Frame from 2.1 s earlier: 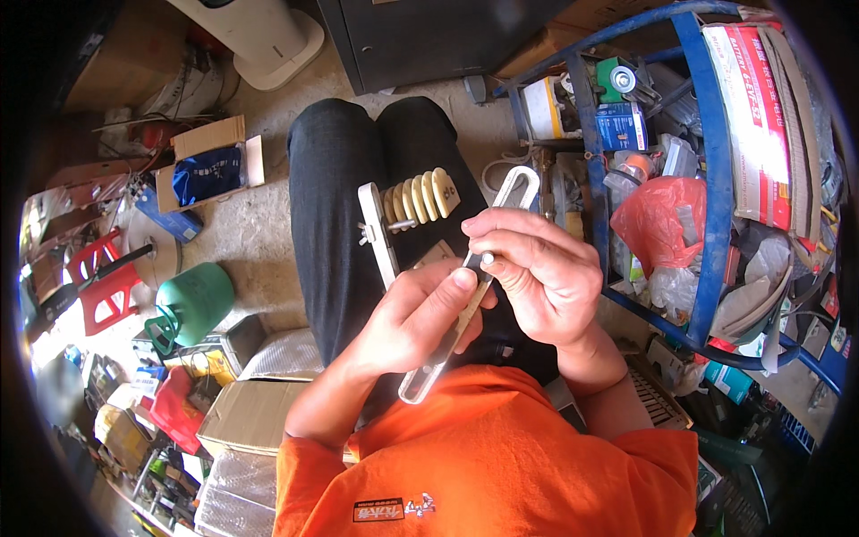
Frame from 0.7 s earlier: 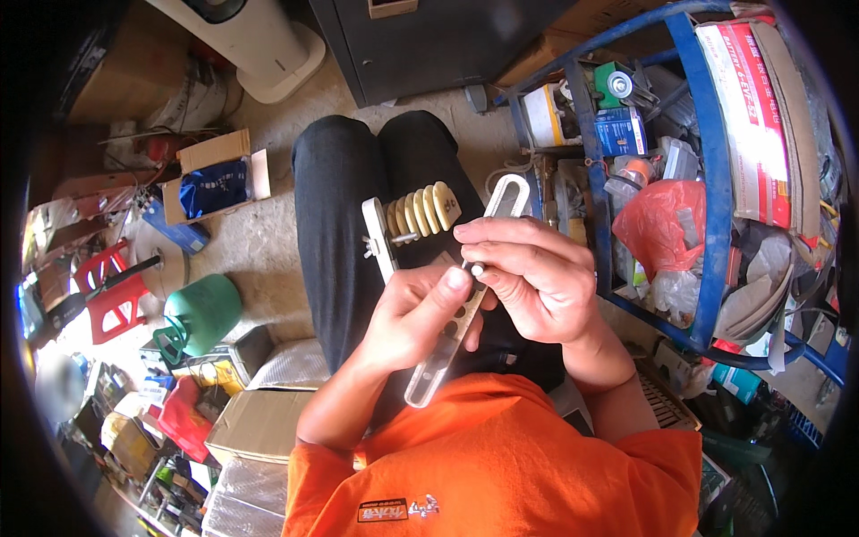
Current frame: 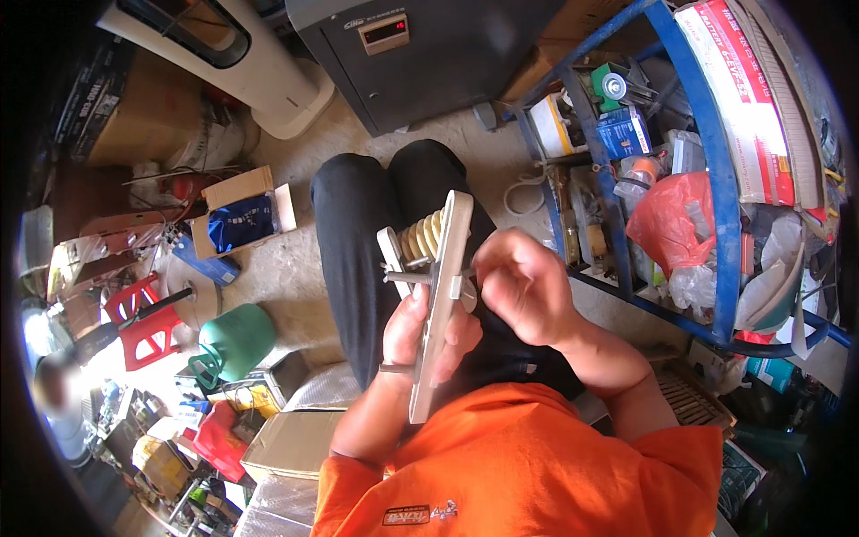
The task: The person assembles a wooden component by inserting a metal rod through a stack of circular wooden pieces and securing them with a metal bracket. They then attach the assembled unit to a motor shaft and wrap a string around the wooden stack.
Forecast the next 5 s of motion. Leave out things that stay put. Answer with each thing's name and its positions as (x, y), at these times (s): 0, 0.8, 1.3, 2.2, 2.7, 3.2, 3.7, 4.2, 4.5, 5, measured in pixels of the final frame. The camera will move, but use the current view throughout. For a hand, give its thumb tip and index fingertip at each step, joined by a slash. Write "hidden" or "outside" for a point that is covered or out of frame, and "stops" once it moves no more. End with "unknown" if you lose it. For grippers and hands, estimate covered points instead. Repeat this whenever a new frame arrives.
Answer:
slotted metal bracket with two pins: (440, 306) (459, 297) (468, 297) (480, 269) (322, 249) (111, 47) (136, 15) hidden hidden hidden
left hand: (403, 289)/(452, 333) (428, 273)/(480, 306) (440, 272)/(486, 299) (411, 297)/(484, 263) (318, 276)/(360, 217) (164, 57)/(173, 51) (171, 50)/(169, 42) (212, 20)/(201, 10) (161, 57)/(162, 52) (157, 50)/(161, 40)
right hand: (478, 285)/(479, 277) (493, 247)/(485, 269) (500, 242)/(489, 271) (504, 220)/(502, 245) (498, 214)/(500, 235) (515, 239)/(520, 258) (499, 228)/(508, 246) (486, 228)/(499, 242) stops

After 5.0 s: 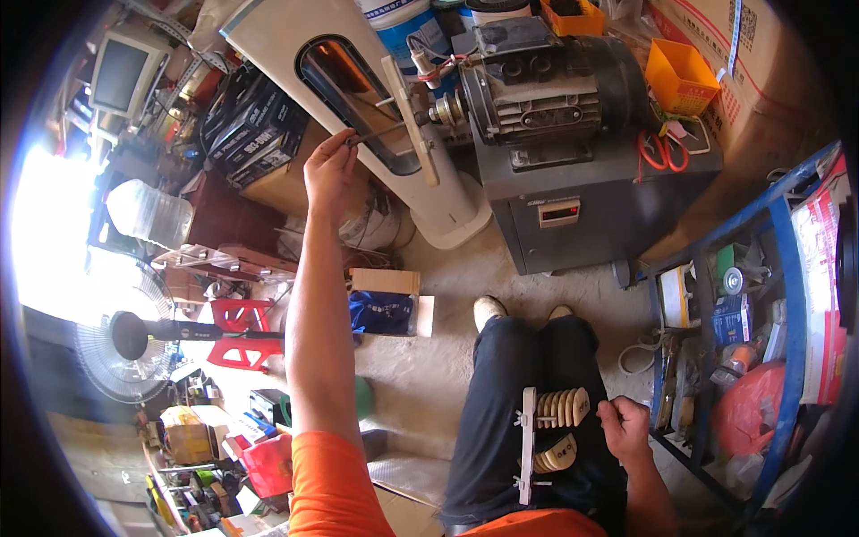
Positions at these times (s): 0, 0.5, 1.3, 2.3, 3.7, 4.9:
slotted metal bracket with two pins: (528, 446) (528, 446) (528, 446) (528, 446) (528, 446) (551, 478)
left hand: (343, 144)/(347, 133) (344, 138)/(351, 134) (345, 136)/(353, 139) (346, 146)/(349, 136) (320, 120)/(327, 127) (557, 492)/(559, 507)
right hand: (601, 406)/(605, 416) (598, 406)/(604, 418) (594, 406)/(602, 417) (590, 405)/(598, 415) (594, 408)/(604, 421) (592, 475)/(578, 447)

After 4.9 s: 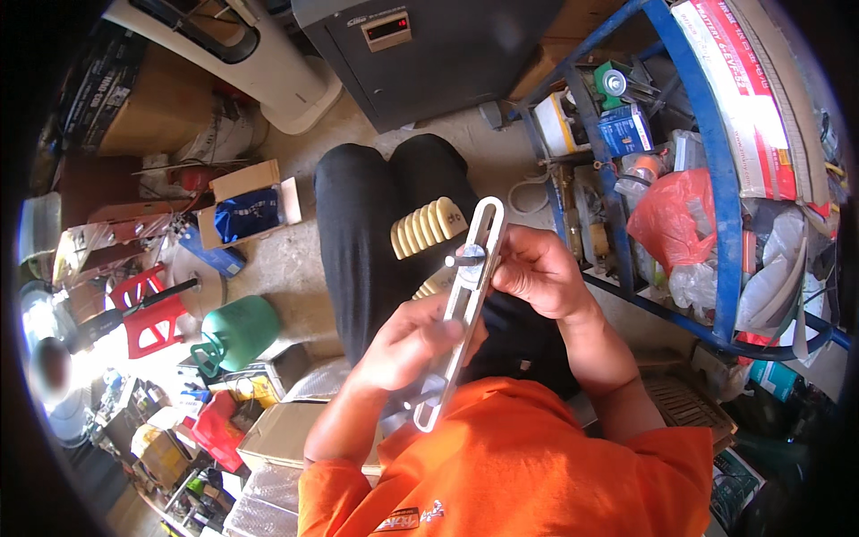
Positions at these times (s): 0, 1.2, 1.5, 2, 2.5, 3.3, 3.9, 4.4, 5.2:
slotted metal bracket with two pins: (459, 315) (486, 324) (482, 320) (483, 314) (483, 310) stops
left hand: (457, 314)/(473, 340) (509, 337)/(514, 326) (503, 326)/(514, 312) (503, 323)/(505, 321) (460, 300)/(499, 300) (481, 290)/(503, 315) (481, 283)/(499, 314) (483, 283)/(501, 317) (483, 274)/(500, 311)
right hand: (496, 279)/(465, 249) (505, 293)/(508, 267) (501, 289)/(500, 261) (496, 295)/(492, 268) (497, 284)/(493, 264) (493, 282)/(491, 265) (493, 281)/(491, 264) stops

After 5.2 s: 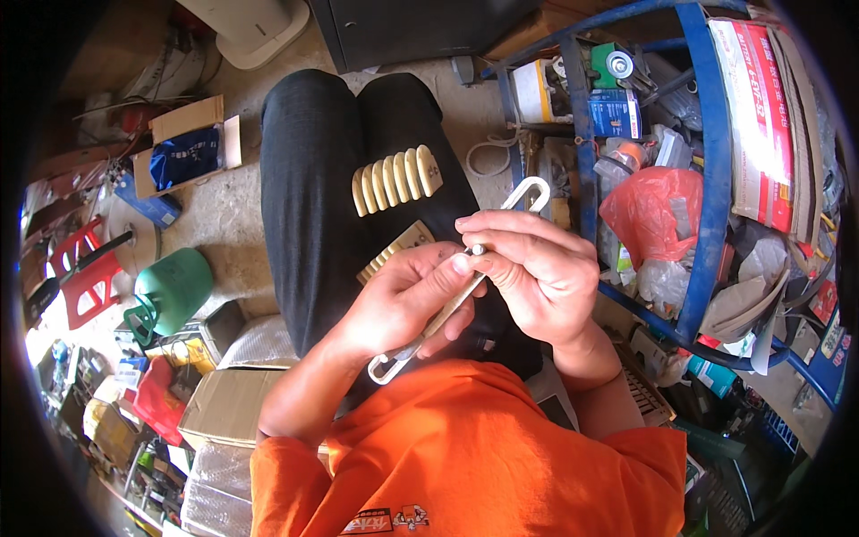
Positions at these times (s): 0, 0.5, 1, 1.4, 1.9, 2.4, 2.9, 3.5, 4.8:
slotted metal bracket with two pins: (459, 286) (460, 284) (460, 288) (464, 291) (462, 282) (467, 292) (469, 292) (469, 290) (441, 262)
left hand: (463, 251)/(476, 294) (444, 233)/(482, 288) (409, 219)/(483, 283) (457, 255)/(485, 291) (452, 254)/(485, 292) (467, 259)/(484, 295) (470, 263)/(485, 296) (465, 256)/(487, 294) (403, 232)/(451, 281)
right hand: (479, 252)/(476, 232) (483, 253)/(479, 233) (486, 263)/(488, 237) (486, 261)/(491, 233) (544, 247)/(560, 199) (485, 258)/(484, 237) (486, 260)/(485, 239) (483, 259)/(481, 238) (469, 257)/(493, 227)

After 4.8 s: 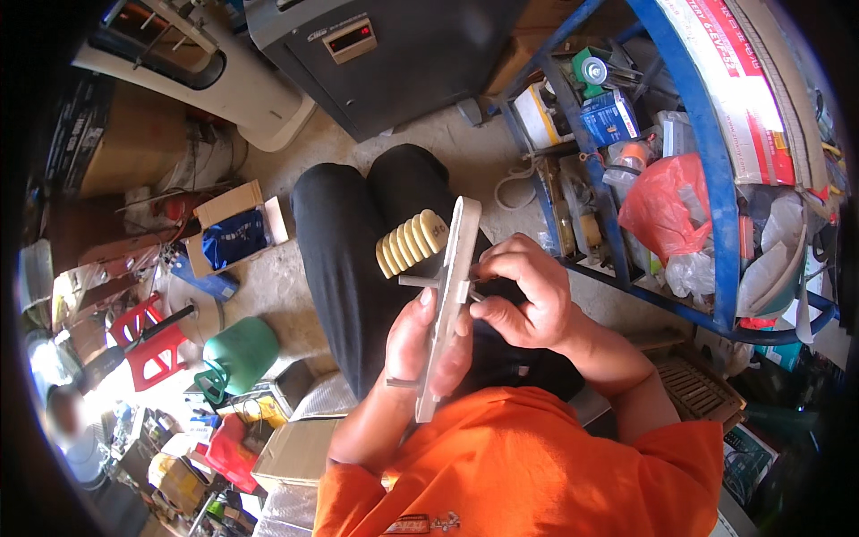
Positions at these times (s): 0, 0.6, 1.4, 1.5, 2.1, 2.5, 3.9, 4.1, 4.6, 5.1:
slotted metal bracket with two pins: (447, 309) (445, 308) (448, 292) (452, 288) (458, 334) (451, 321) (471, 318) stops
left hand: (414, 289)/(462, 322) (408, 282)/(458, 312) (392, 284)/(427, 264) (404, 279)/(435, 268) (458, 313)/(473, 352) (434, 283)/(463, 328) (494, 326)/(497, 315) (495, 334)/(496, 320) (499, 323)/(493, 331) (502, 321)/(493, 338)
right hand: (467, 301)/(482, 272) (475, 270)/(480, 292) (512, 307)/(483, 269) (484, 317)/(485, 260) (492, 310)/(474, 289) (480, 279)/(465, 259) (482, 299)/(472, 268) (489, 306)/(476, 272) (492, 301)/(479, 274) (498, 298)/(485, 271)

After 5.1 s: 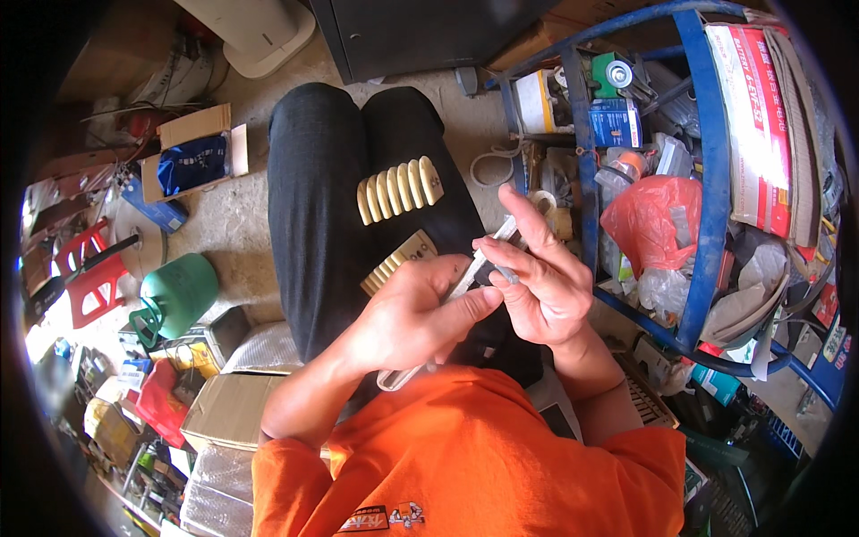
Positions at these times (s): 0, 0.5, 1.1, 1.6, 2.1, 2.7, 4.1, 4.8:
slotted metal bracket with two pins: (463, 287) (465, 290) (435, 270) (443, 272) (487, 295) (516, 328) (323, 248) (360, 227)
stepped stack of wooden discs: (400, 259) (400, 259) (400, 259) (400, 259) (400, 259) (400, 259) (413, 275) (435, 279)
left hand: (497, 297)/(480, 314) (469, 257)/(480, 304) (395, 244)/(446, 308) (402, 239)/(446, 307) (479, 259)/(506, 319) (517, 293)/(531, 346) (318, 274)/(331, 223) (367, 283)/(364, 228)
right hand: (499, 270)/(491, 238) (495, 264)/(489, 228) (481, 254)/(466, 252) (478, 257)/(491, 243) (537, 255)/(514, 259) (574, 280)/(529, 294) (424, 300)/(412, 251) (451, 311)/(470, 263)

